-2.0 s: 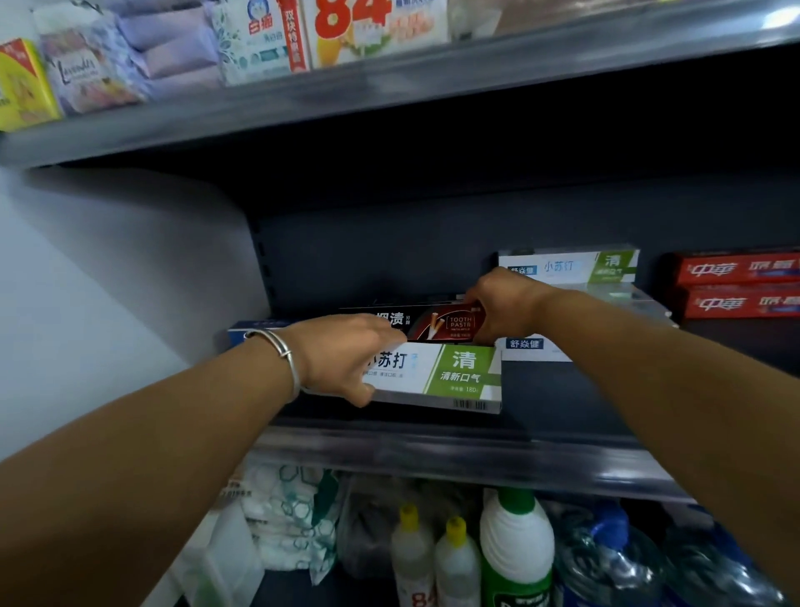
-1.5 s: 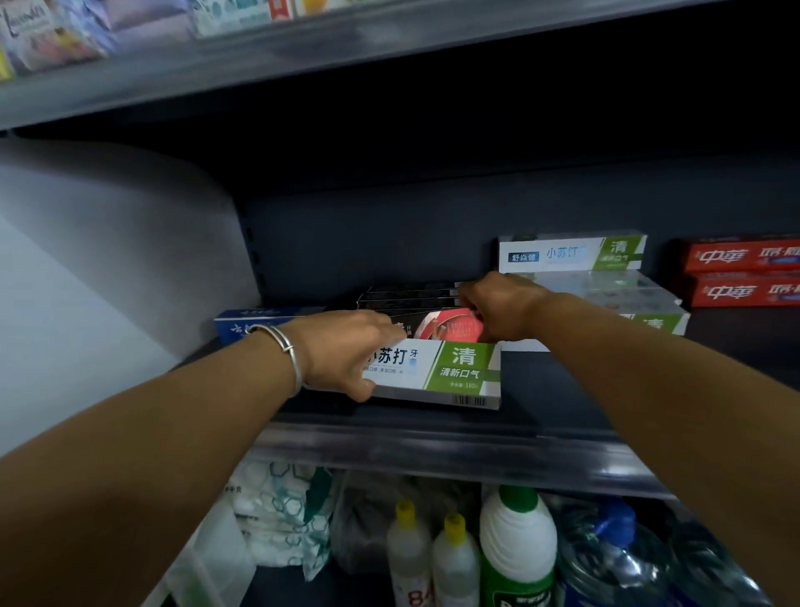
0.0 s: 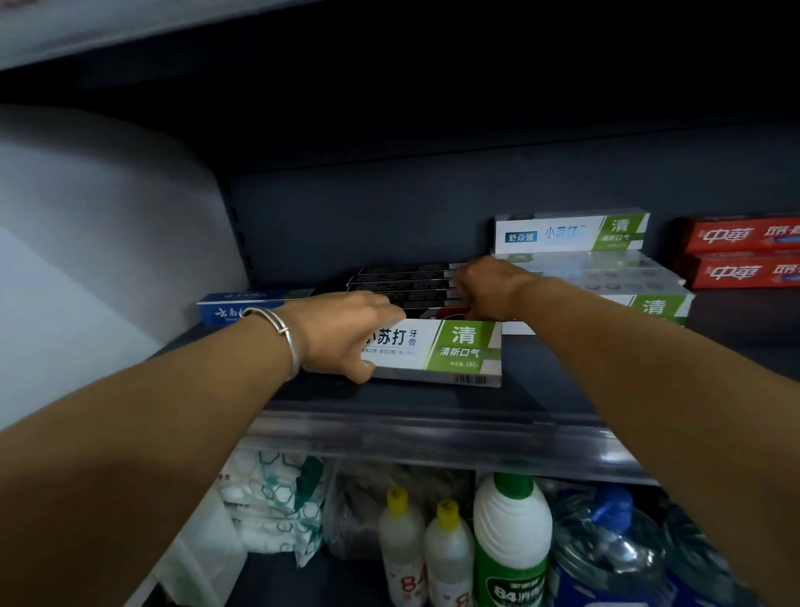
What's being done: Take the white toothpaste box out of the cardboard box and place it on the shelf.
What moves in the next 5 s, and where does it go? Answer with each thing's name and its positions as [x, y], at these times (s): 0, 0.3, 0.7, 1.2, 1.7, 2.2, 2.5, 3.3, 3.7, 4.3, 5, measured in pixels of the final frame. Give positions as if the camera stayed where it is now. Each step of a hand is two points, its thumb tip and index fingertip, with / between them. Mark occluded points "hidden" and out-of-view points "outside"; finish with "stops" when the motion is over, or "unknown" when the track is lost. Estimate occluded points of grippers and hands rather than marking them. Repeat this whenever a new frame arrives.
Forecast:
white and green toothpaste box: [406, 348] [407, 346] [409, 349] [417, 350] [509, 350] [621, 330] [629, 335] [623, 331] [621, 332] [631, 338] [631, 338]
left hand: [376, 366]/[398, 330] [379, 363]/[399, 323] [378, 367]/[401, 326] [387, 372]/[407, 335] [482, 375]/[501, 318] [600, 352]/[637, 286] [603, 349]/[631, 292] [601, 365]/[611, 324] [617, 372]/[618, 331] [636, 532]/[613, 449] outside
right hand: [462, 316]/[462, 299] [467, 308]/[461, 292] [459, 318]/[462, 295] [455, 300]/[471, 303] [549, 341]/[540, 331] [676, 319]/[653, 306] [678, 323]/[657, 303] [669, 317]/[644, 292] [673, 327]/[645, 294] [686, 495]/[665, 411] outside

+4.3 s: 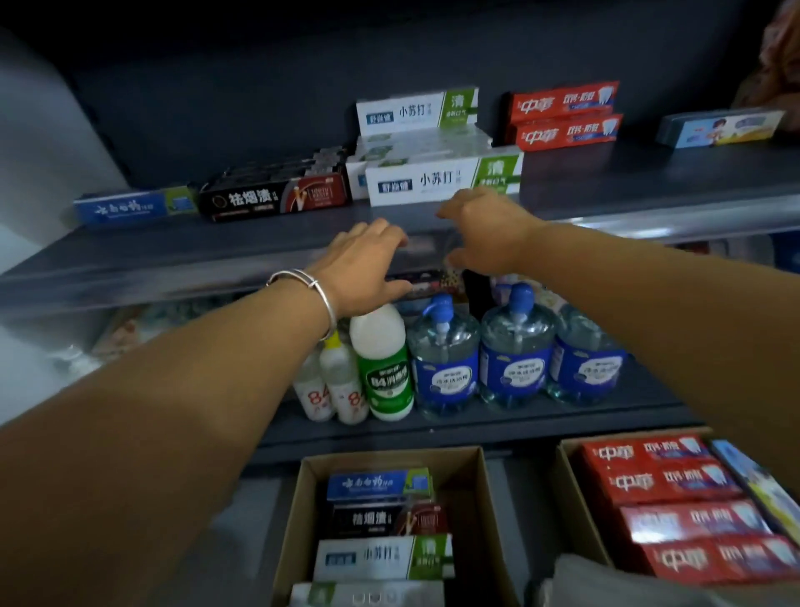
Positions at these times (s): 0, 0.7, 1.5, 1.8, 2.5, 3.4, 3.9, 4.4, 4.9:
white and green toothpaste box: [384, 557] [384, 557] [384, 557] [378, 553] [402, 537] [394, 507] [394, 498] [378, 430] [367, 291]
white and green toothpaste box: [368, 594] [368, 594] [368, 594] [368, 594] [368, 594] [369, 587] [368, 575] [340, 516] [313, 405]
left hand: [413, 281]/[406, 239] [371, 499]/[374, 457] [376, 558]/[382, 513] [383, 589]/[389, 535] [370, 584]/[383, 543] [371, 593]/[386, 555] [363, 585]/[374, 559] [328, 524]/[344, 500] [313, 409]/[343, 379]
right hand: [443, 255]/[440, 211] [413, 488]/[404, 454] [421, 556]/[399, 519] [427, 570]/[401, 521] [439, 560]/[424, 510] [426, 537]/[420, 481] [425, 525]/[421, 475] [418, 452]/[417, 407] [425, 317]/[421, 271]

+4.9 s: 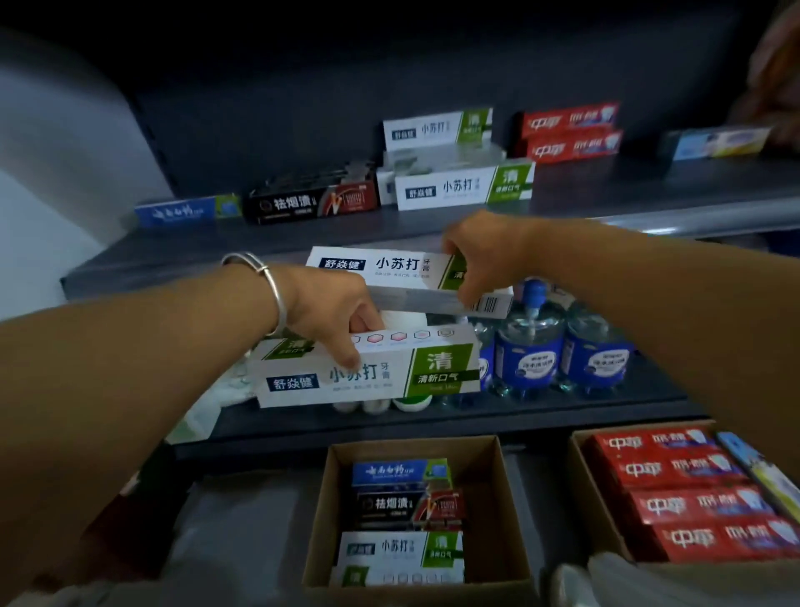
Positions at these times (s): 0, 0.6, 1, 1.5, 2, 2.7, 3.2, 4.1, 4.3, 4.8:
white and green toothpaste box: [408, 277] [415, 177] [426, 153] [451, 155] [463, 176] [468, 186] [463, 183] [465, 194] stops
white and green toothpaste box: [366, 367] [379, 255] [389, 217] [415, 191] [434, 189] [428, 196] [432, 193] [435, 149] [441, 121] [439, 115]
left hand: [363, 373]/[385, 353] [374, 254]/[399, 243] [385, 217]/[407, 210] [413, 191]/[431, 183] [429, 190]/[453, 183] [425, 198]/[444, 188] [430, 196]/[449, 189] [439, 148]/[445, 135] [431, 120]/[437, 85] [416, 134]/[420, 134]
right hand: [455, 301]/[450, 264] [459, 196]/[448, 158] [465, 172]/[454, 132] [493, 174]/[478, 127] [501, 193]/[484, 150] [508, 189]/[496, 162] [511, 166]/[500, 154] [461, 142]/[451, 132] [462, 119]/[455, 110] [458, 114]/[455, 100]

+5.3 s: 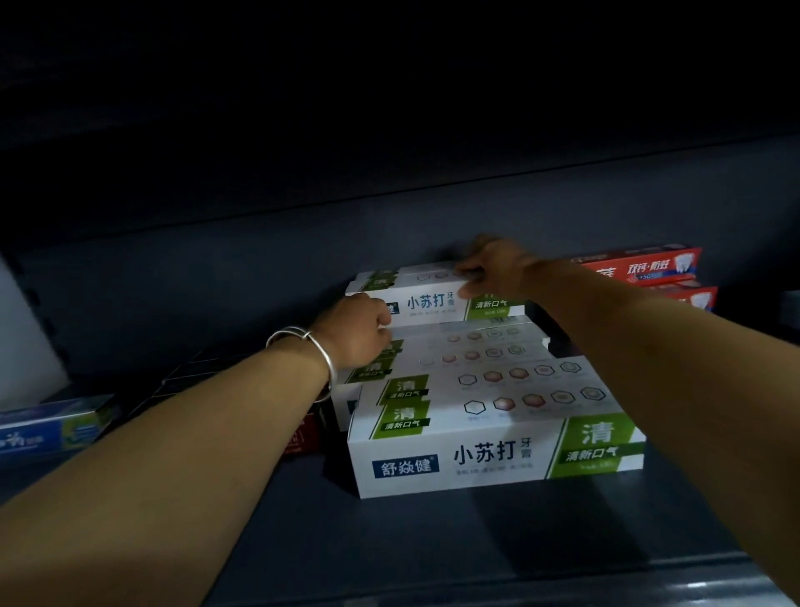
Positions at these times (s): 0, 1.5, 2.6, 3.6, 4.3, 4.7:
white and green toothpaste box: [434, 297] [433, 295] [434, 296] [433, 349] hidden hidden
left hand: [390, 327]/[389, 316] [394, 329]/[388, 330] [402, 331]/[396, 325] [367, 439]/[359, 404] outside outside
right hand: [460, 289]/[453, 269] [464, 283]/[453, 268] [469, 280]/[465, 269] [421, 414]/[402, 357] outside outside

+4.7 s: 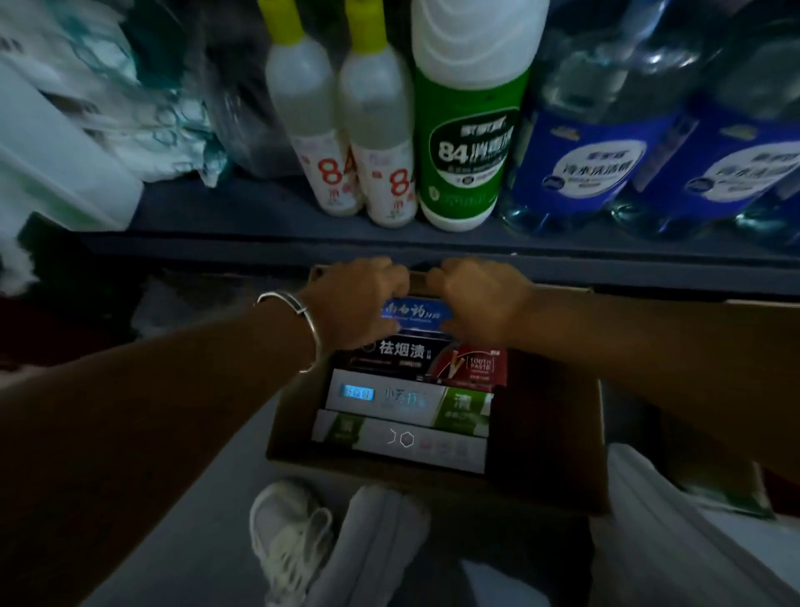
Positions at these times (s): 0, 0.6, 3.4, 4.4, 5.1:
white and green toothpaste box: [409, 402] [408, 402] [441, 314] hidden hidden
white and green toothpaste box: [399, 441] [405, 442] [429, 398] hidden hidden
left hand: [403, 322]/[403, 291] [375, 427]/[398, 386] [372, 372]/[411, 345] unknown
right hand: [440, 312]/[429, 281] [425, 397]/[420, 376] [520, 351]/[518, 303] unknown

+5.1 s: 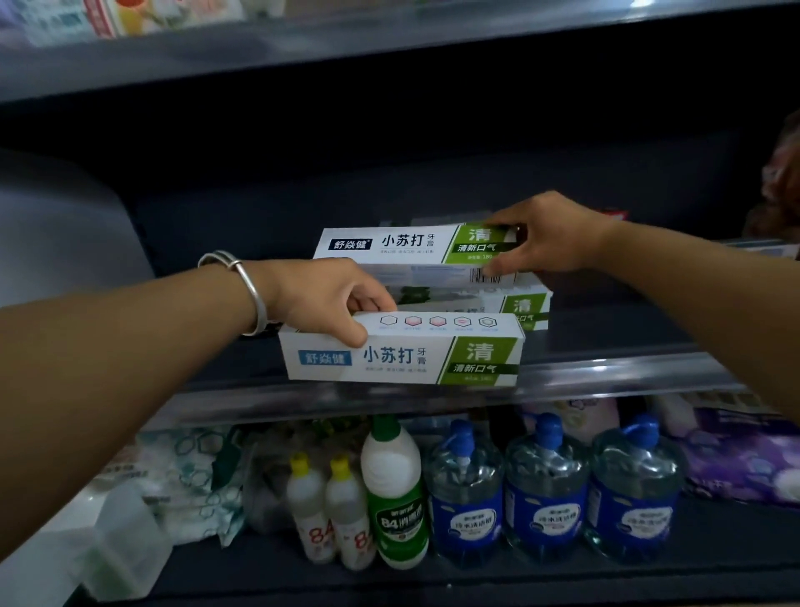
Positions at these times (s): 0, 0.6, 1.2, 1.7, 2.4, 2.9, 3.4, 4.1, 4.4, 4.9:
white and green toothpaste box: [414, 250] [433, 222] [441, 237] [441, 240] [439, 242] [434, 231] stops
white and green toothpaste box: [401, 348] [428, 273] [426, 270] [428, 266] [431, 265] [439, 263] [440, 253] stops
left hand: [364, 340]/[399, 325] [402, 265]/[428, 252] [403, 265]/[426, 250] [405, 261]/[429, 245] [408, 259]/[429, 242] [419, 255]/[437, 240] [419, 250]/[427, 231] [382, 254]/[381, 261] [389, 260]/[388, 269] [394, 262]/[392, 271]
right hand: [481, 270]/[477, 224] [488, 236]/[481, 200] [491, 246]/[483, 216] [493, 239]/[484, 222] [486, 231]/[485, 221] [468, 209]/[473, 218] [446, 246]/[432, 232] [443, 247]/[436, 226] stops

